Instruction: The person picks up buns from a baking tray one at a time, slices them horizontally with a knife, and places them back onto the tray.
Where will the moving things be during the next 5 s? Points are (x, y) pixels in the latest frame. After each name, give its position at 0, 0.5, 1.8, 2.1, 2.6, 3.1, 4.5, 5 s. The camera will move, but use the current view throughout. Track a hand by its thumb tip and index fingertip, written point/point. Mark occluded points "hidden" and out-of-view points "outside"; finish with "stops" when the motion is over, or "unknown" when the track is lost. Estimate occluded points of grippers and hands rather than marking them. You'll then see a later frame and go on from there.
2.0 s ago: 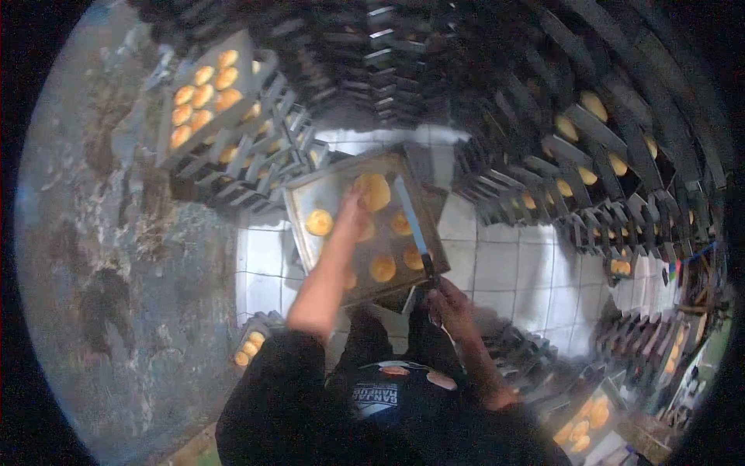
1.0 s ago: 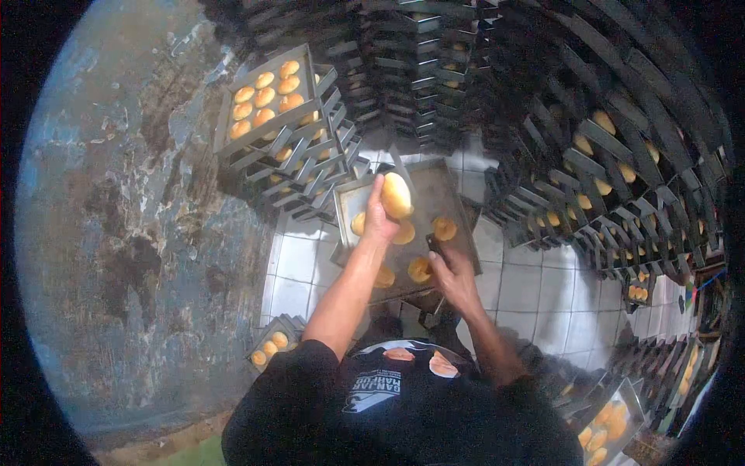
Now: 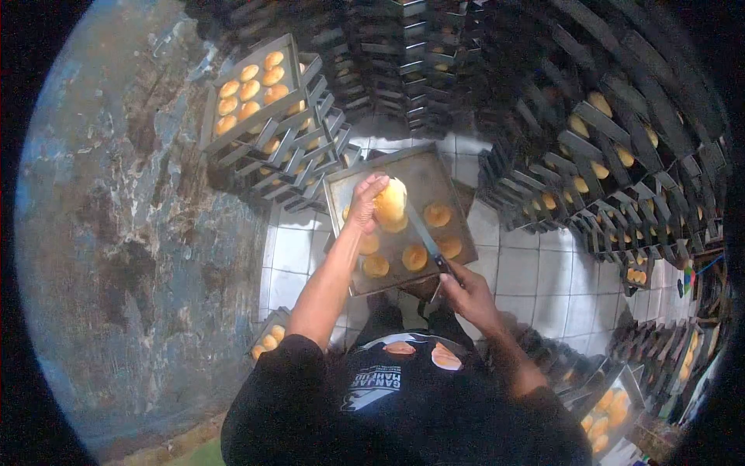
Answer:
long knife with black handle: (426, 239) (431, 236) (462, 268) (458, 257) (396, 205) (388, 213) (402, 219) (406, 221)
round golden bun: (390, 200) (399, 200) (425, 183) stops
round golden bun: hidden hidden (395, 191) (399, 194) (353, 185) (355, 190) (390, 210) (389, 205)
left hand: (388, 178)/(387, 181) (400, 180)/(400, 180) (392, 178)/(380, 176) (405, 199)/(394, 188) (332, 168)/(346, 169) (335, 172)/(345, 173) (384, 188)/(388, 189) (383, 178)/(382, 182)
right hand: (445, 276)/(443, 264) (448, 271)/(446, 260) (476, 302)/(472, 303) (474, 294)/(472, 294) (417, 245)/(414, 246) (408, 255)/(408, 241) (417, 245)/(416, 236) (418, 246)/(418, 236)

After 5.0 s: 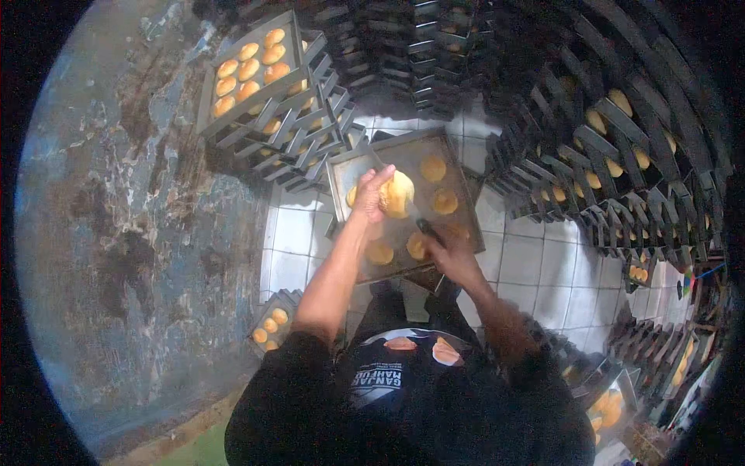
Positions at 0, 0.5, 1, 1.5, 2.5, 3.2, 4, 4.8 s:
long knife with black handle: (414, 213) (411, 213) (459, 270) (454, 244) (330, 318) (358, 295) (490, 248) (413, 243)
metal baking tray of buns: (404, 206) (404, 206) (401, 204) (384, 217) (270, 349) (274, 367) stops
round golden bun: (433, 168) (433, 168) (433, 168) (416, 172) (264, 319) stops
round golden bun: (396, 193) (401, 193) (386, 164) (369, 178) (260, 345) (261, 342) (261, 342) hidden
round golden bun: hidden hidden hidden hidden hidden (379, 266) (432, 257) (374, 208)
left hand: (391, 167)/(390, 169) (391, 163)/(392, 170) (334, 200)/(315, 212) (342, 259)/(348, 274) (294, 382)/(302, 385) (307, 291)/(307, 286) (437, 264)/(423, 242) (351, 174)/(372, 176)
right hand: (427, 241)/(427, 229) (419, 233)/(418, 224) (466, 311)/(469, 302) (477, 285)/(474, 280) (333, 326)/(342, 325) (381, 322)/(382, 322) (504, 281)/(498, 281) (422, 292)/(425, 273)

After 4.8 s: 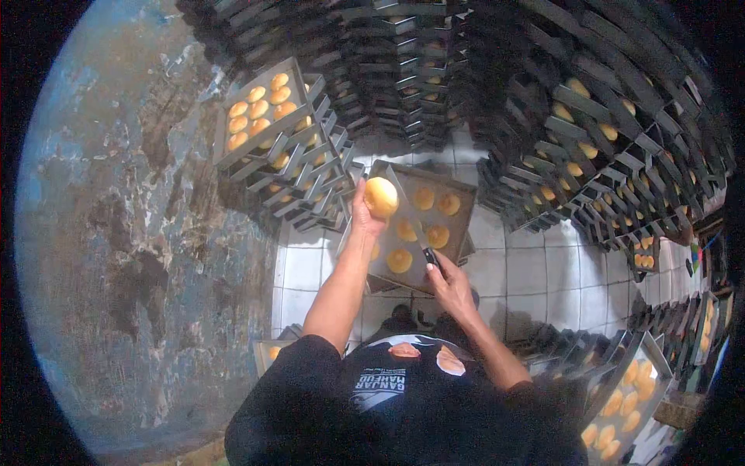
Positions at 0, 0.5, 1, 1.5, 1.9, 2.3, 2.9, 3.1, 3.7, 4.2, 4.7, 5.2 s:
long knife with black handle: (417, 226) (436, 232) (452, 229) (450, 230) (449, 213) (445, 210) (449, 227) (446, 212) (441, 209) (445, 245) (452, 298) (473, 294)
round golden bun: (381, 197) (402, 197) (410, 187) (408, 187) (416, 190) (418, 193) (416, 196) (428, 201) (423, 190) (416, 206) (429, 258) (429, 275)
left hand: (359, 178)/(376, 180) (381, 179)/(398, 183) (389, 169)/(406, 173) (386, 167)/(402, 171) (397, 169)/(411, 173) (403, 170)/(413, 175) (410, 174)/(412, 175) (426, 180)/(427, 182) (398, 164)/(416, 164) (403, 183)/(416, 190) (423, 241)/(427, 243) (403, 255)/(394, 247)
right hand: (431, 268)/(431, 254) (452, 273)/(454, 258) (464, 263)/(466, 250) (468, 270)/(469, 252) (466, 253)/(465, 236) (465, 245)/(463, 234) (468, 258)/(465, 246) (459, 235)/(457, 222) (451, 229)/(447, 223) (460, 269)/(459, 265) (470, 330)/(472, 324) (481, 326)/(479, 332)

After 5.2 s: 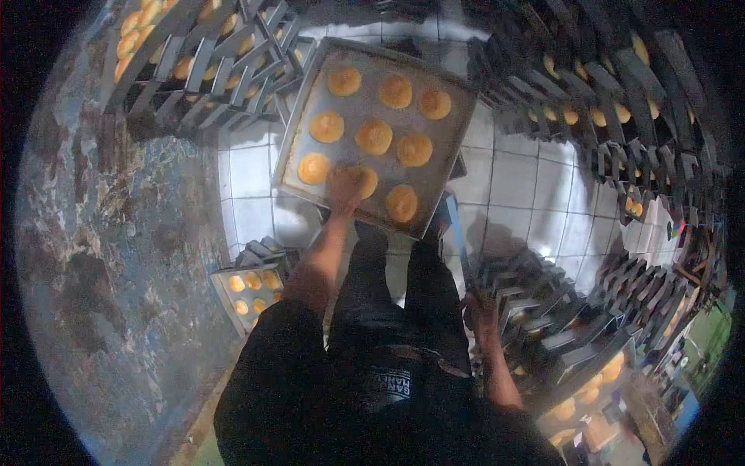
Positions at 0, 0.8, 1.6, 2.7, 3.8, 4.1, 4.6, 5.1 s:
long knife with black handle: (461, 247) (374, 219) (400, 238) (397, 254) (416, 244) (403, 220) (342, 212) (368, 214)
round golden bun: (360, 182) (296, 160) (360, 207) (353, 176) (362, 185) stops
round golden bun: (313, 168) (313, 168) (313, 168) (313, 168) (317, 168) (325, 172) (269, 154) (325, 169)
left hand: (365, 177)/(352, 164) (254, 147)/(291, 128) (345, 192)/(357, 156) (336, 162)/(334, 134) (316, 154)/(297, 149) (330, 183)/(311, 163) (215, 156)/(247, 139) (272, 172)/(302, 153)
right hand: (468, 296)/(463, 300) (407, 288)/(405, 255) (431, 307)/(426, 280) (412, 298)/(411, 267) (435, 288)/(436, 286) (425, 279)/(427, 268) (392, 285)/(395, 248) (416, 285)/(413, 249)

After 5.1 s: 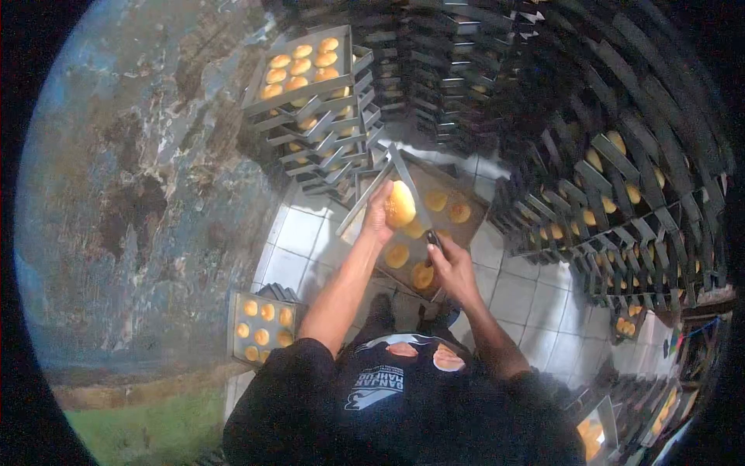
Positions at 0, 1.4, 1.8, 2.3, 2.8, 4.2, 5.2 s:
long knife with black handle: (420, 211) (397, 242) (384, 241) (413, 290) (422, 279) (438, 221) (423, 217)
round golden bun: (398, 204) (387, 229) (384, 237) (372, 232) stops
round golden bun: (384, 208) (384, 208) (384, 208) (384, 208) (391, 208) (415, 198) (413, 210)
left hand: (388, 182)/(397, 185) (383, 211)/(386, 209) (381, 219)/(382, 222) (370, 220)/(365, 221) (397, 215)/(384, 201) (407, 182)/(412, 180) (416, 197)/(415, 186)
right hand: (433, 248)/(433, 239) (409, 268)/(411, 259) (392, 262)/(394, 257) (419, 321)/(421, 323) (427, 310)/(426, 310) (446, 262)/(449, 252) (433, 243)/(430, 234)

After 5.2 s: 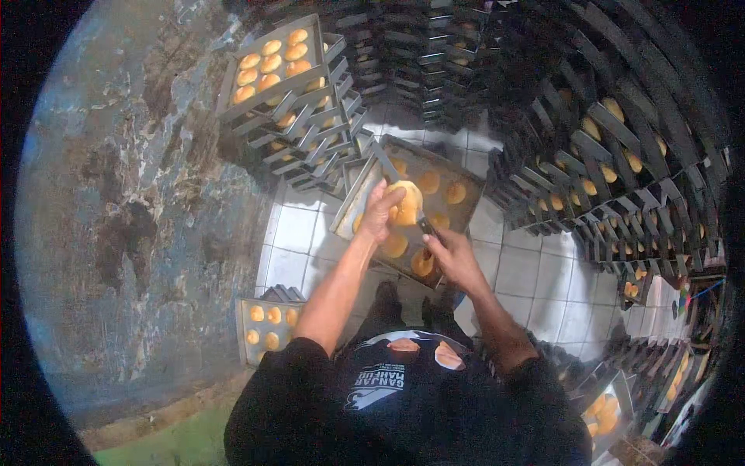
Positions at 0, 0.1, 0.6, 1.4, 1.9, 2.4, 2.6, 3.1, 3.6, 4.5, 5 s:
long knife with black handle: (414, 211) (420, 228) (401, 237) (437, 267) (431, 208) (413, 202) (421, 201) (430, 189) (427, 200) (413, 217) (450, 292)
round golden bun: (404, 203) (394, 198) (382, 202) (362, 201) stops
round golden bun: (410, 211) (410, 211) (410, 211) (412, 213) (391, 181) (368, 161) (389, 175) (409, 186) (405, 189) (405, 203) (402, 214)
left hand: (405, 191)/(403, 178) (391, 182)/(391, 170) (376, 184)/(375, 178) (415, 212)/(408, 198) (389, 173)/(388, 166) (344, 148)/(362, 145) (369, 157)/(383, 153) (404, 170)/(410, 163) (403, 172)/(409, 169) (403, 185)/(401, 184) (404, 195)/(401, 194)
right hand: (428, 239)/(424, 228) (431, 252)/(429, 245) (414, 260)/(412, 262) (444, 304)/(445, 302) (448, 254)/(446, 251) (435, 252)/(433, 236) (439, 245)/(439, 229) (448, 229)/(446, 217) (442, 233)/(438, 221) (422, 237)/(421, 232) (455, 330)/(455, 327)

